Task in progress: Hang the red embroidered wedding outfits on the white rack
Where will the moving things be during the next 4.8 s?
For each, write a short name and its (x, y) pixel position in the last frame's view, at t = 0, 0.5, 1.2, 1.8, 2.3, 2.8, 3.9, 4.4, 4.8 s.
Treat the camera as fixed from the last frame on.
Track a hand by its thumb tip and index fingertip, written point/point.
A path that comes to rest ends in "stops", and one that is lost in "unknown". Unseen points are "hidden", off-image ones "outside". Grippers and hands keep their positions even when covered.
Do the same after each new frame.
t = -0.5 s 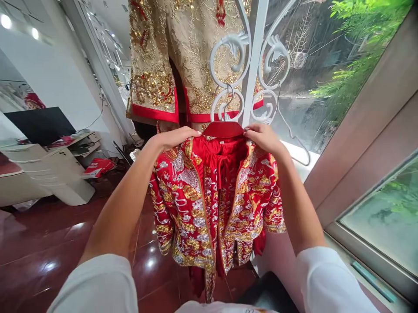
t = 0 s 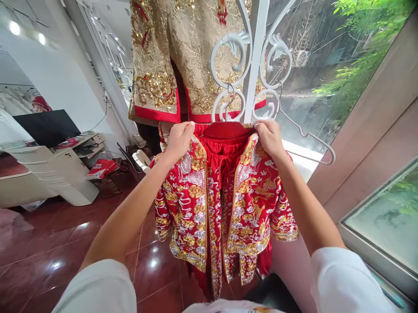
red embroidered jacket: (222, 200) (221, 189) (215, 196) (218, 185) (219, 187) (222, 185) (218, 177) stops
left hand: (195, 122)/(188, 136) (195, 114)/(196, 121) (212, 120)/(202, 137) (215, 190)/(199, 180) (197, 211)/(198, 217) (224, 208)/(214, 198) (223, 243)/(221, 250) (217, 262)/(215, 261) (228, 262)/(227, 263)
right hand: (257, 126)/(260, 133) (257, 114)/(260, 124) (242, 119)/(255, 134) (228, 185)/(248, 166) (269, 204)/(265, 195) (267, 205)/(274, 191) (233, 232)/(236, 239) (246, 249)/(244, 251) (245, 265)/(244, 252)

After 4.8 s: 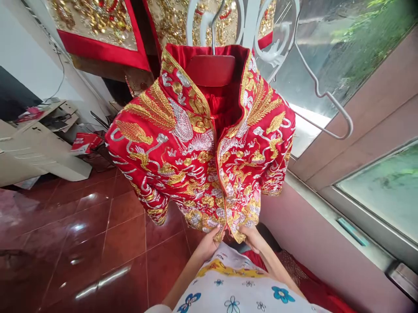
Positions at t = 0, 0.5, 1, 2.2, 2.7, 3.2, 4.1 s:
red embroidered jacket: (209, 143) (201, 133) (208, 151) (210, 151) (212, 140) (206, 138) (207, 142)
left hand: (221, 225)/(220, 226) (226, 224)/(226, 213) (226, 224)/(227, 214) (227, 229)/(224, 219) (232, 235)/(227, 235) (229, 233)/(222, 240) (227, 230)/(222, 217)

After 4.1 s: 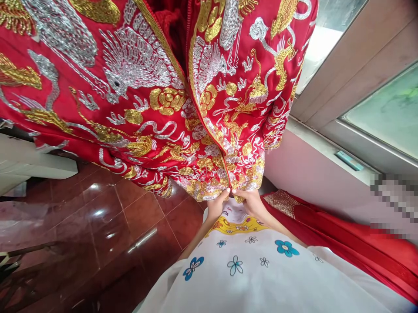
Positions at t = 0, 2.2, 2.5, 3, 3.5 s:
right hand: (233, 190)/(238, 176) (252, 173)/(261, 158) (244, 174)/(250, 160) (246, 175)/(252, 157) (246, 171)/(251, 155)

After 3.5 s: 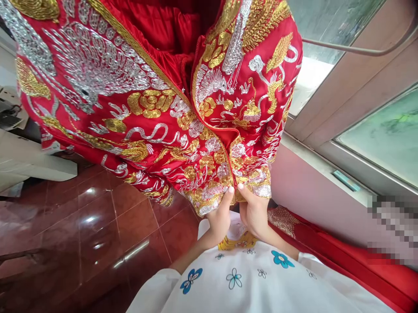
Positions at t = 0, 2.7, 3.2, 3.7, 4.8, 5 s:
red embroidered jacket: (183, 104) (151, 116) (170, 118) (185, 139) (196, 134) (200, 133)
red skirt with embroidered panels: (173, 52) (173, 52) (173, 52) (173, 52) (212, 220) (221, 221)

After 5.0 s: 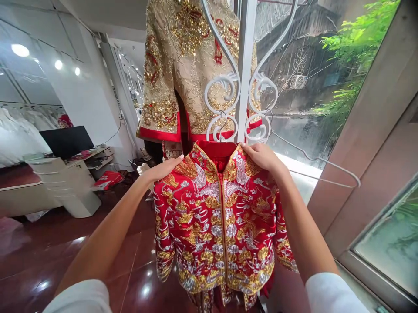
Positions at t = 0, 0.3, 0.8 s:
red hanger: (219, 150) (222, 148) (232, 147)
red skirt with embroidered panels: (225, 302) (233, 308) outside
left hand: (186, 159)/(187, 172) (183, 172)/(181, 177) (188, 174)/(175, 177)
right hand: (241, 146)/(253, 159) (251, 151)/(256, 149) (264, 158)/(282, 173)

